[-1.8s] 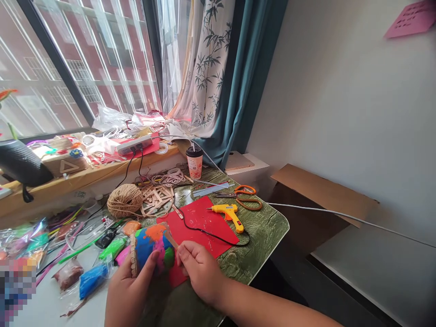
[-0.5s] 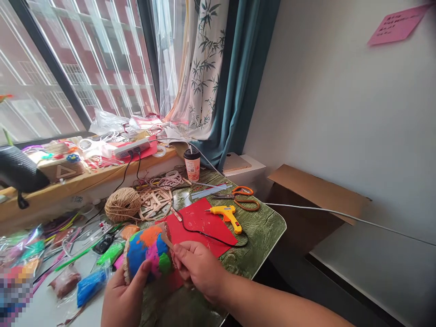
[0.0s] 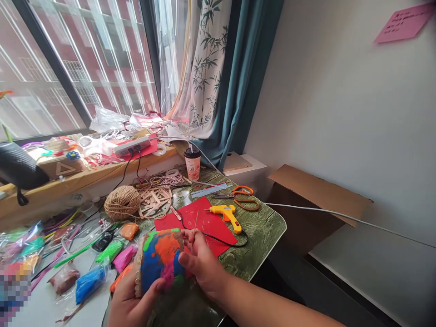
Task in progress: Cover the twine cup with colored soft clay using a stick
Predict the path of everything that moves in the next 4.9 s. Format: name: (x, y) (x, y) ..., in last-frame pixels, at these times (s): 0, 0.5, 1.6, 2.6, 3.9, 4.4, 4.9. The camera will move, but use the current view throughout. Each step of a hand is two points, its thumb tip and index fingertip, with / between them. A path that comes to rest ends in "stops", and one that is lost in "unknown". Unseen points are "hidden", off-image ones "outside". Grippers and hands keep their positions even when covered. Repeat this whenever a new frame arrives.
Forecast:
clay-covered twine cup: (161, 261) (165, 263) (163, 252) (169, 246) stops
wooden craft stick: (196, 221) (196, 218) hidden (181, 258) (174, 272) (172, 275) (169, 283)
bag of blue clay: (91, 282) (91, 282) (91, 282) (116, 256) (151, 281) (149, 275) (152, 275)
right hand: (179, 253)/(189, 242) (178, 247)/(189, 242) (171, 283)/(185, 256) (184, 272)/(178, 282) (180, 280)/(183, 296) (176, 283)/(175, 299) (169, 287)/(176, 300)

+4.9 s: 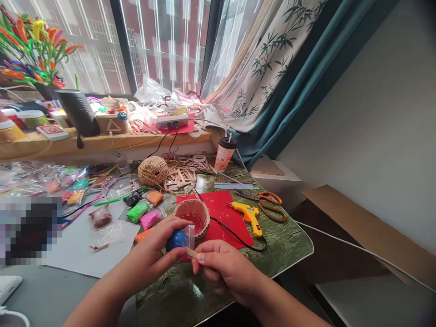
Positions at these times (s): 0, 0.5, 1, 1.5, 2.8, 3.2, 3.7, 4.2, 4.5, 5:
clay-covered twine cup: (192, 221) (192, 221) (192, 221) (192, 221) (179, 220) stops
wooden craft stick: (192, 253) (189, 245) (202, 238) (222, 217) (209, 213) (195, 228) (194, 230) (195, 234) (193, 231) (193, 228)
bag of blue clay: (178, 241) (176, 232) (168, 229) (131, 227) stops
left hand: (181, 248)/(189, 226) (178, 237)/(183, 221) (168, 220)/(172, 213) (175, 226)/(177, 210) (187, 230)/(177, 207) (187, 227)/(174, 207) stops
right hand: (193, 257)/(196, 270) (191, 250)/(192, 266) (206, 251)/(205, 262) (224, 223)/(218, 229) (214, 222)/(204, 211) (203, 233)/(193, 225) (203, 234)/(193, 230) (201, 236)/(191, 233) (199, 231)/(194, 233) (199, 228)/(193, 231)

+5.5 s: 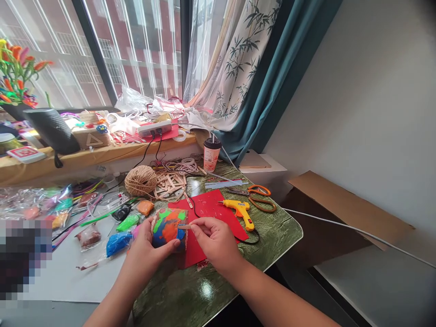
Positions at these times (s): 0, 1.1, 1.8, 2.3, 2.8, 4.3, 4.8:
wooden craft stick: (185, 227) (182, 233) (183, 224) (184, 228) (185, 222) (185, 236) (185, 231)
left hand: (179, 235)/(166, 220) (178, 235)/(166, 219) (179, 235)/(166, 220) (178, 234)/(163, 219) (179, 235)/(165, 221) (172, 227)/(165, 218) unknown
right hand: (188, 225)/(187, 229) (186, 232)/(193, 237) (186, 220)/(194, 227) (186, 224)/(197, 230) (188, 220)/(196, 226) (189, 232)/(199, 237) (188, 228)/(195, 234)

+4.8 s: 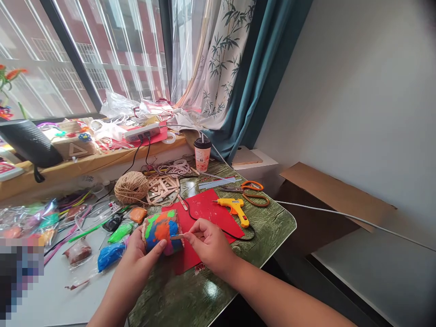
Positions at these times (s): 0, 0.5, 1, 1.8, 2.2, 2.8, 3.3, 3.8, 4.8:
wooden craft stick: (178, 236) (177, 231) (176, 228) (181, 226) (183, 226) (181, 232) (181, 221) (180, 230) (183, 226)
right hand: (181, 233)/(190, 239) (180, 228)/(190, 233) (179, 224)/(189, 230) (183, 222)/(194, 229) (186, 222)/(197, 229) (182, 229)/(193, 234) (183, 218)/(193, 224) (183, 227)/(194, 233) (188, 221)/(196, 226)

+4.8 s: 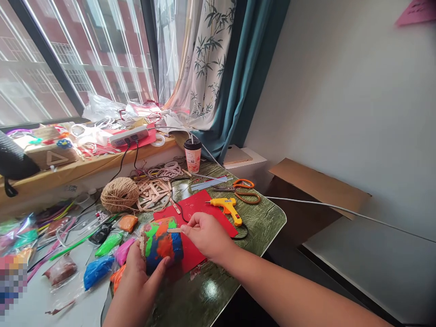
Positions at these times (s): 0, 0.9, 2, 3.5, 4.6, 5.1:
clay-covered twine cup: (162, 243) (162, 244) (154, 248) (173, 256) (171, 243) (172, 233)
wooden craft stick: (175, 231) (177, 230) (200, 217) (203, 245) (212, 227) (205, 228)
left hand: (167, 252)/(154, 237) (167, 256)/(154, 237) (154, 245)/(148, 231) (174, 281)/(157, 236) (169, 266)/(145, 227) (166, 256)/(149, 226)
right hand: (181, 226)/(189, 230) (181, 226)/(192, 228) (185, 218)/(192, 234) (169, 290)/(191, 238) (195, 229)/(183, 230) (196, 222)/(187, 213)

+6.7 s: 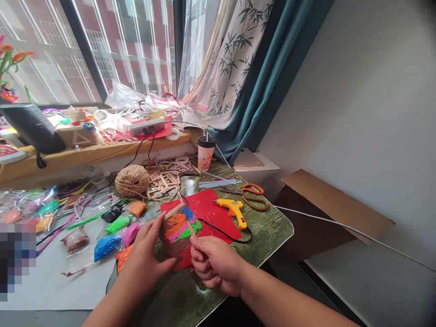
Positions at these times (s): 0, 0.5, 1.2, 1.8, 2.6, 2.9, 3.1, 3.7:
wooden craft stick: (191, 230) (191, 232) (186, 236) (186, 237) (186, 239) (186, 241) (185, 240) (188, 226)
right hand: (190, 236)/(200, 256) (188, 236)/(202, 257) (183, 241)/(197, 259) (185, 244)/(200, 259) (183, 243)/(199, 264) (184, 246)/(191, 268) (184, 245)/(187, 267) (185, 229)/(196, 253)

